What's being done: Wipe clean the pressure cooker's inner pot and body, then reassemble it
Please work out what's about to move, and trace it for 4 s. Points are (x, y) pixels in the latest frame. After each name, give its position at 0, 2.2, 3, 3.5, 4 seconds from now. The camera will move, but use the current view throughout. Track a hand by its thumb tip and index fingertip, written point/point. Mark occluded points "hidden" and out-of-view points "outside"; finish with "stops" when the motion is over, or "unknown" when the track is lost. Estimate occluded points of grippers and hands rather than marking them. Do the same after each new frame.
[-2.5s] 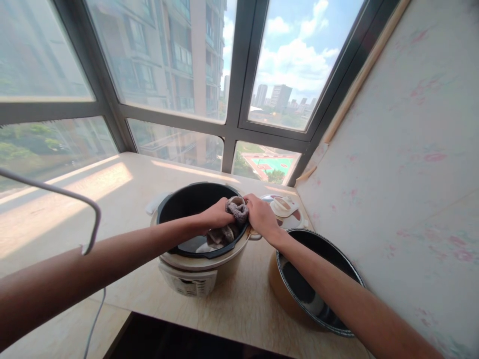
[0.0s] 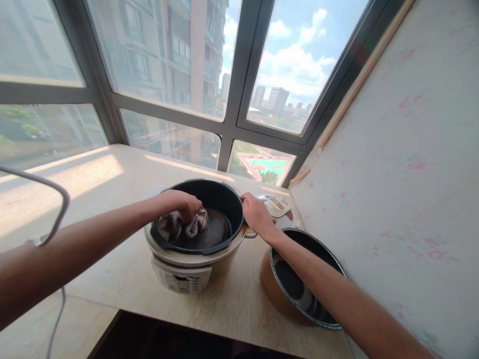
grey-brown patterned cloth: hidden (188, 231) (211, 229) (205, 218) (187, 227)

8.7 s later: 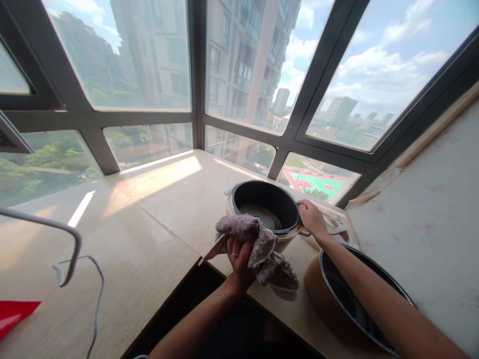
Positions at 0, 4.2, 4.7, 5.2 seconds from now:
grey-brown patterned cloth: (256, 249) (277, 295) (278, 293) (283, 290)
black and copper inner pot: (356, 299) (356, 299) (356, 299) (352, 289)
left hand: (266, 256)/(266, 245) (285, 293)/(298, 284) (289, 302)/(296, 273) (291, 300)/(297, 277)
right hand: (302, 205)/(293, 204) (310, 209)/(307, 202) (415, 317)/(420, 305) (401, 320)/(400, 307)

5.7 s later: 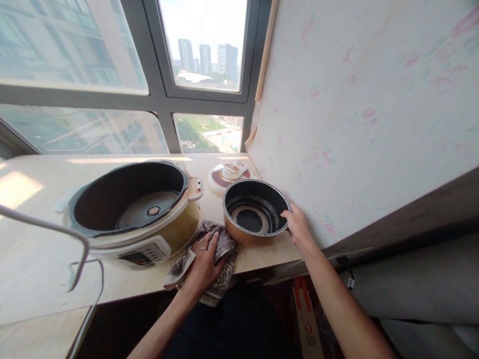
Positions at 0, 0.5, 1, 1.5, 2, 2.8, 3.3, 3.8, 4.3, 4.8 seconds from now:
grey-brown patterned cloth: (207, 260) (225, 248) (243, 235) stops
black and copper inner pot: (255, 211) (267, 198) (255, 187) (106, 164) (41, 167) (89, 181) (131, 191) (126, 198) (126, 200) (140, 202)
cream pressure cooker body: (132, 214) (132, 214) (132, 214) (132, 214) (132, 214) (132, 214) (132, 214) (132, 214) (132, 214) (132, 225)
right hand: (283, 212)/(280, 210) (297, 193)/(294, 180) (276, 169)/(273, 154) (193, 139)/(192, 129) (121, 140)/(126, 131) (143, 161)/(150, 151) (171, 178)/(172, 169) (175, 187)/(174, 176) (177, 193)/(172, 171) (187, 180)/(190, 181)

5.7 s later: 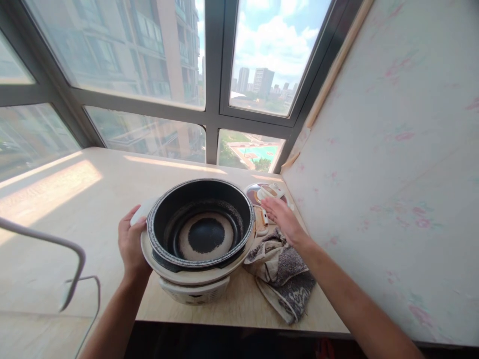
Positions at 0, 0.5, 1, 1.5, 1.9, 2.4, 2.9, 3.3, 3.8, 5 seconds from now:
cream pressure cooker body: hidden hidden (198, 247) (200, 263) (189, 287) (181, 292) (187, 284) (189, 288) (190, 287) (193, 286)
white and maroon cooker lid: (266, 197) (264, 198) (269, 184) (257, 185) (207, 217) (204, 223) (203, 222) (203, 222) (202, 228) (201, 228)
right hand: (267, 198)/(262, 200) (259, 189)/(264, 187) (270, 166)/(276, 168) (246, 139)/(257, 147) (190, 181)/(206, 176) (185, 187)/(202, 175) (185, 187)/(200, 180) (185, 186)/(200, 180) (184, 196)/(195, 185) (186, 203)/(187, 197)

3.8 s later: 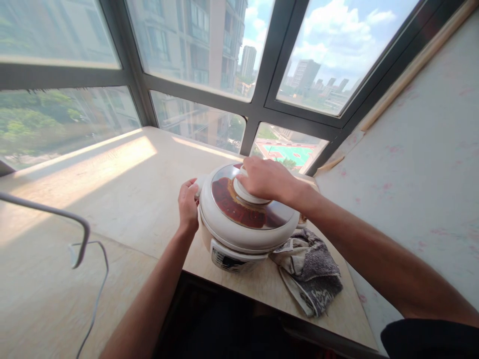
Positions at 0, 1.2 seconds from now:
right hand: (238, 175)/(244, 169) (240, 182)/(238, 177)

